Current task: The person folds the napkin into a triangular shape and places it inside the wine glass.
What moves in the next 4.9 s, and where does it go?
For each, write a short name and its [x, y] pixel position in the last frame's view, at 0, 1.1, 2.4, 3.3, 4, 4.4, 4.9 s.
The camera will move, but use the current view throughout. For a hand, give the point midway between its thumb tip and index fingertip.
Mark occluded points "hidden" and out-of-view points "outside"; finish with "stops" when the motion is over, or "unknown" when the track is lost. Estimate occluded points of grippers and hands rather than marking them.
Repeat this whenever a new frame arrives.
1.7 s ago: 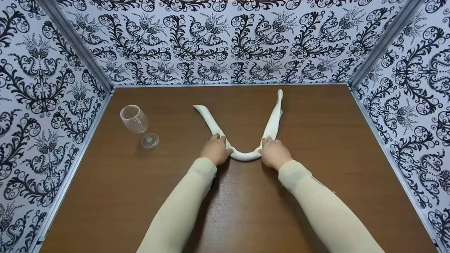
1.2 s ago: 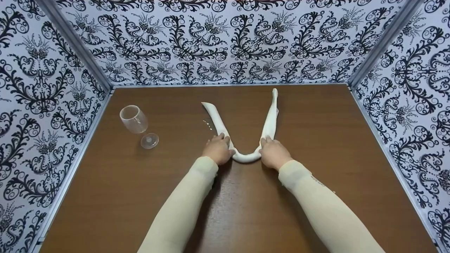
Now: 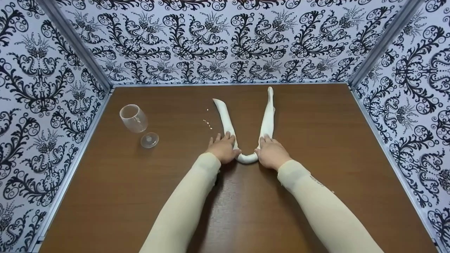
rolled white cloth napkin: [247, 159] [248, 160] [249, 160] [249, 160] [251, 128] stops
right hand: [260, 146] [259, 145] [257, 146] [255, 145] [250, 145] [246, 146] [245, 147]

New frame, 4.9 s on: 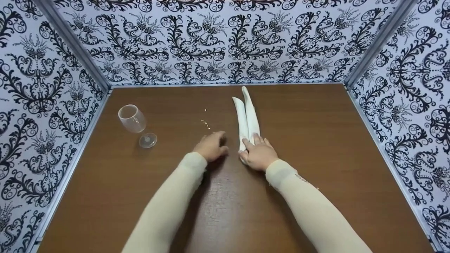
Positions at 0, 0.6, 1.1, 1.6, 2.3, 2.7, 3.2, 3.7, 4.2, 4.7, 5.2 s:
clear wine glass: [136, 126] [136, 126] [136, 126] [136, 126] [136, 126] [136, 125] [144, 122] [173, 117] [203, 117] [222, 121] [226, 123]
left hand: [228, 142] [175, 147] [142, 151] [144, 143] [138, 127] [135, 124] [144, 121] [173, 115] [204, 115] [222, 119] [226, 121]

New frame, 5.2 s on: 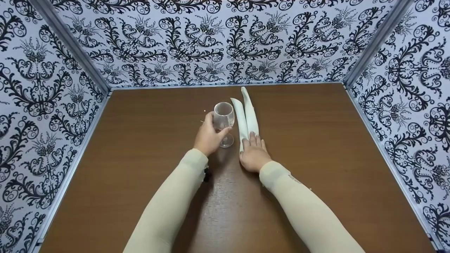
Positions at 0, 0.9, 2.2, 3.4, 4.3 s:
left hand: [225, 121] [226, 124] [226, 124] [225, 125] [227, 154]

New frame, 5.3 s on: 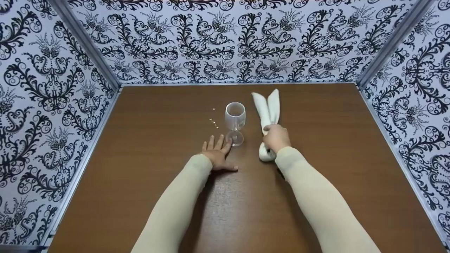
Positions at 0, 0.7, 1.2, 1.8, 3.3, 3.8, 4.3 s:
rolled white cloth napkin: [269, 122] [275, 109] [279, 107] [278, 102] [257, 86] [256, 84] [257, 82]
right hand: [266, 134] [270, 116] [275, 108] [274, 104] [250, 91] [248, 92] [247, 92]

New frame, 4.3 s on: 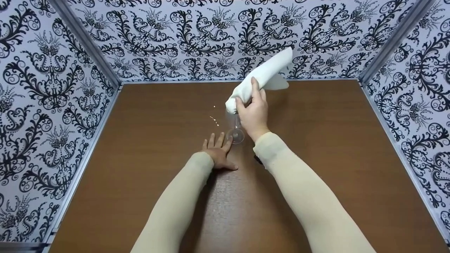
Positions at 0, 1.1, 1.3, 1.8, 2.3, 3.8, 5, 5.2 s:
rolled white cloth napkin: [257, 79] [256, 81] [257, 80] [256, 82] [253, 85] [244, 95] stops
right hand: [247, 89] [246, 92] [244, 95] [243, 94] [245, 94] [246, 98] [260, 113] [260, 111]

